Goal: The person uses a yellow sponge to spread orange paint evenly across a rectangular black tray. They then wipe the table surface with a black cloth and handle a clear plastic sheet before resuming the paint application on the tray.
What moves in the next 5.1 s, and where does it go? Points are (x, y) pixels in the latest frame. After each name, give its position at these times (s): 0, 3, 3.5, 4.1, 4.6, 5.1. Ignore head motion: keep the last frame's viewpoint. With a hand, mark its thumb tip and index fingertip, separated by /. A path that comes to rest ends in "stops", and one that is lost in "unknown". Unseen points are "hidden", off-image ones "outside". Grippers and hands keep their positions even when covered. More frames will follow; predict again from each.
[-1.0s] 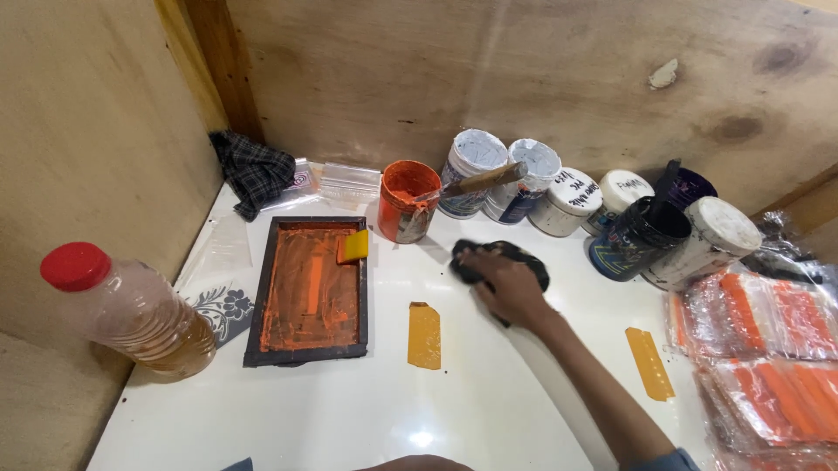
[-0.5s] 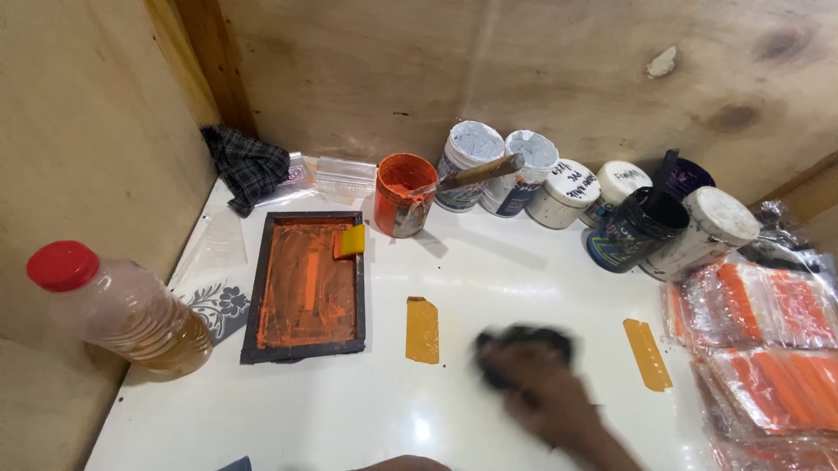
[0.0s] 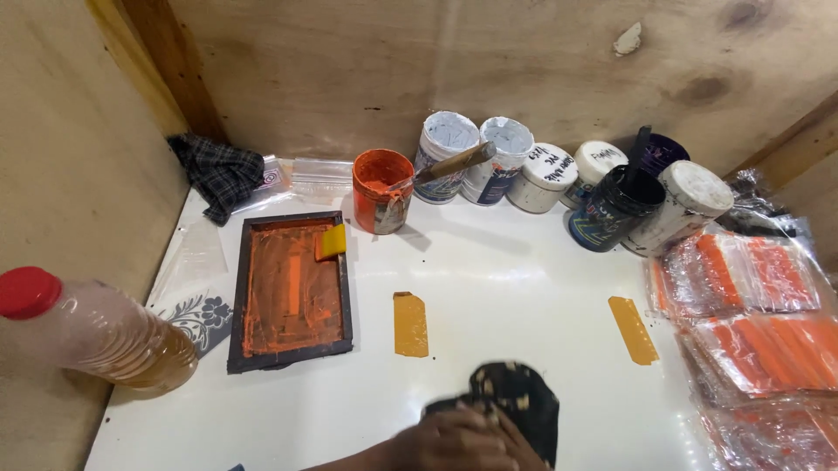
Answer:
black floral cloth: (511, 406) (196, 166) stops
long clear plastic sheet: (318, 178) (318, 178) (318, 178) (315, 177) (282, 140) (266, 144)
right hand: (479, 446)/(466, 424) (228, 307)/(190, 280) outside outside (276, 376)/(249, 370) (283, 309)/(267, 310)

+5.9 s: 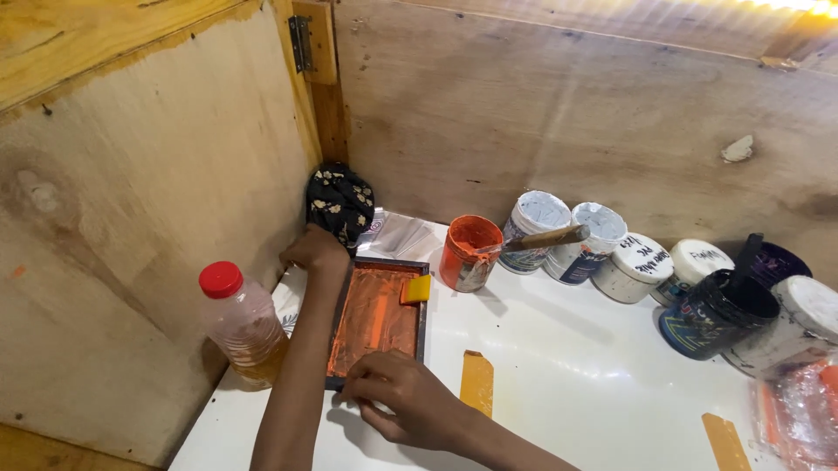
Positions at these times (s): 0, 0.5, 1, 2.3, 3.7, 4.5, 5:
long clear plastic sheet: (399, 237) (399, 237) (399, 237) (399, 237) (395, 212) (456, 182) (567, 411)
small clear plastic piece: (293, 281) (488, 251) (574, 396) (310, 227) hidden hidden hidden
left hand: (330, 248)/(310, 236) (501, 256)/(488, 240) (565, 408)/(558, 382) (390, 227)/(385, 222) (368, 191)/(371, 197) (404, 146)/(395, 152) (537, 400)/(522, 383)
right hand: (357, 396)/(340, 402) (501, 294)/(521, 262) (584, 379)/(580, 358) (566, 397)/(559, 396) (562, 399)/(554, 403) (560, 402)/(551, 406) (680, 401)/(578, 356)

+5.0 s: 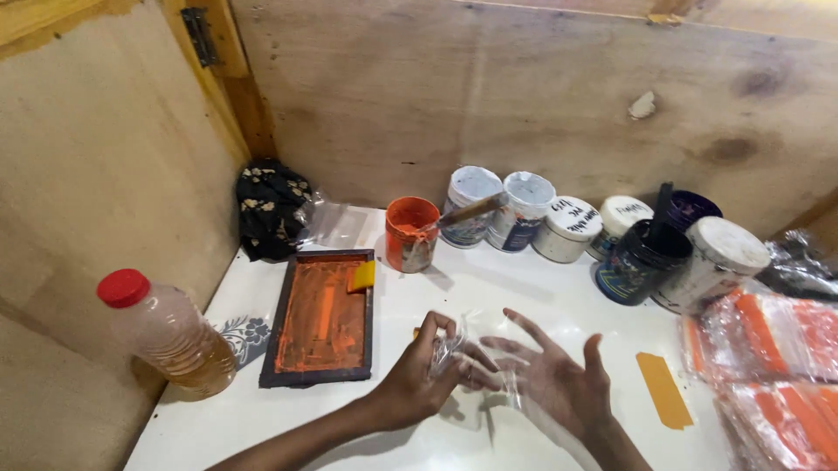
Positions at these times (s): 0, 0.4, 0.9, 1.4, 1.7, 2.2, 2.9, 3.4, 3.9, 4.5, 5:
long clear plastic sheet: (478, 360) (495, 396) (510, 376) (522, 359) (526, 359) (545, 363) (528, 359) (526, 360) (543, 364) (577, 343) (569, 367)
left hand: (468, 358)/(453, 345) (454, 384)/(447, 333) (448, 371)/(429, 333) (448, 384)/(461, 373) (467, 415)/(470, 379) (473, 424)/(475, 367) (468, 413)/(474, 364) (460, 398)/(459, 356) (441, 366)/(444, 310) (452, 376)/(459, 372) (445, 385)/(471, 358)
right hand: (590, 337)/(507, 313) (542, 349)/(513, 323) (555, 353)/(538, 360) (587, 351)/(571, 347) (586, 332)/(578, 307) (492, 381)/(483, 334) (586, 356)/(589, 318) (598, 359)/(605, 357) (635, 345)/(629, 335) (682, 358)/(667, 354) (672, 391)/(647, 383)

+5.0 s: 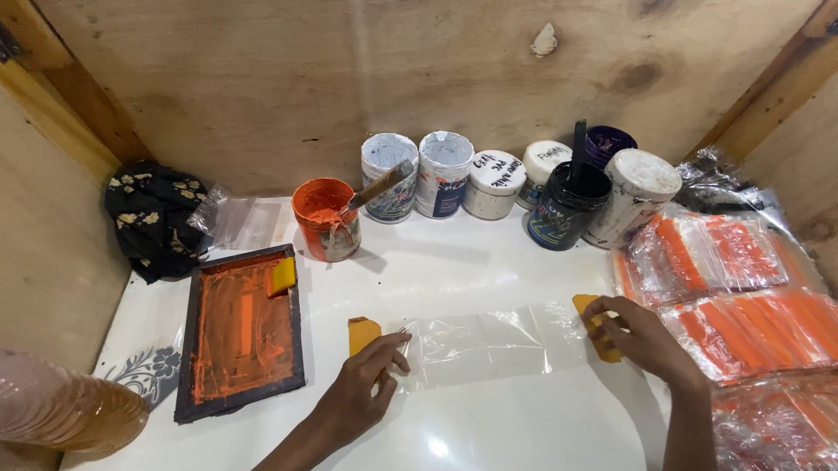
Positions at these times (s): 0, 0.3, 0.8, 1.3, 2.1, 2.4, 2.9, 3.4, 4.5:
black rectangular tray with orange paint: (242, 332) (242, 332) (242, 332) (242, 332) (242, 332) (258, 323) (259, 324) (287, 332) (496, 318)
left hand: (389, 375)/(412, 341) (401, 373)/(411, 365) (404, 373)/(411, 356) (404, 370)/(406, 337) (358, 340)/(358, 313) (240, 289)/(201, 271) (223, 289)/(178, 275) (239, 285)/(179, 259) (379, 388)/(398, 374)
right hand: (610, 329)/(587, 326) (563, 325)/(572, 308) (581, 310)/(580, 306) (587, 321)/(575, 306) (587, 315)/(579, 290) (500, 320)/(481, 304) (305, 322)/(315, 297) (340, 339)/(339, 295) (544, 343)/(539, 300)

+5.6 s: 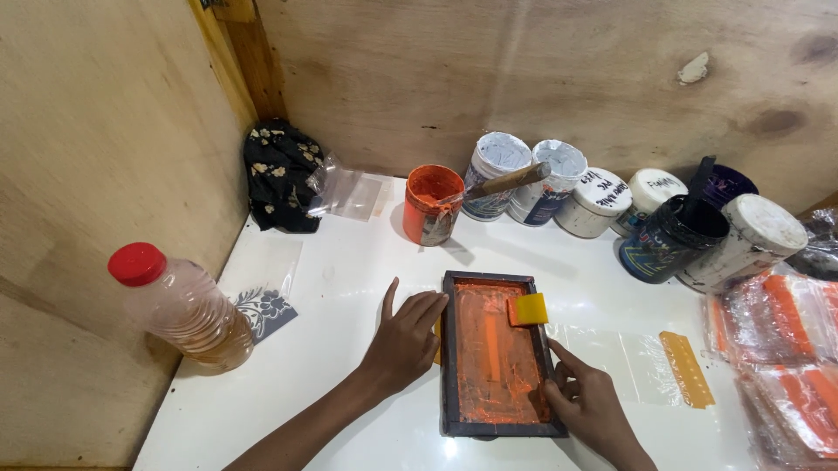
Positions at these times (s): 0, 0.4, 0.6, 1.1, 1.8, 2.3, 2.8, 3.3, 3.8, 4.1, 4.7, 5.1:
yellow sponge squeegee: (528, 309) (528, 309) (528, 309) (518, 306) (498, 283) (495, 288) (501, 301) (491, 323) (483, 284) (479, 289) (477, 313) (480, 339)
left hand: (432, 332)/(447, 299) (440, 329)/(444, 294) (451, 335)/(448, 285) (451, 336)/(446, 285) (451, 309)/(463, 272) stops
right hand: (548, 383)/(550, 340) (542, 385)/(543, 342) (538, 363)/(547, 332) (524, 303)/(524, 286) (506, 291)/(506, 283) (510, 296)/(501, 295) (519, 322)/(506, 308) (498, 331)/(499, 329) (493, 289)/(487, 284) (491, 293)/(484, 291) (501, 320)/(484, 313) (500, 349)/(486, 337)

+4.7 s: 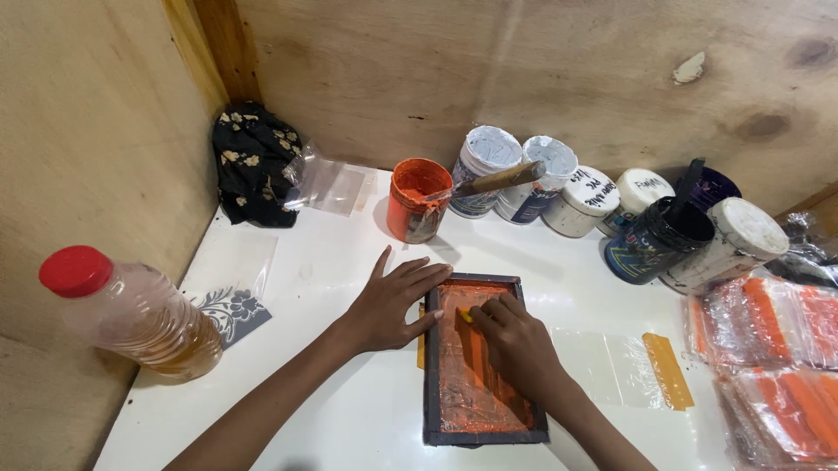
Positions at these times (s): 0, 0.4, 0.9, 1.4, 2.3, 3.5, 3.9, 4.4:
yellow sponge squeegee: (467, 315) (469, 342) (472, 374) (473, 399) (452, 287) (466, 355) (482, 296) (466, 309)
right hand: (492, 323)/(475, 316) (490, 352)/(477, 341) (486, 394)/(479, 375) (488, 413)/(480, 395) (463, 291)/(459, 285) (493, 355)/(472, 348) (490, 302)/(484, 295) (478, 314)/(471, 310)

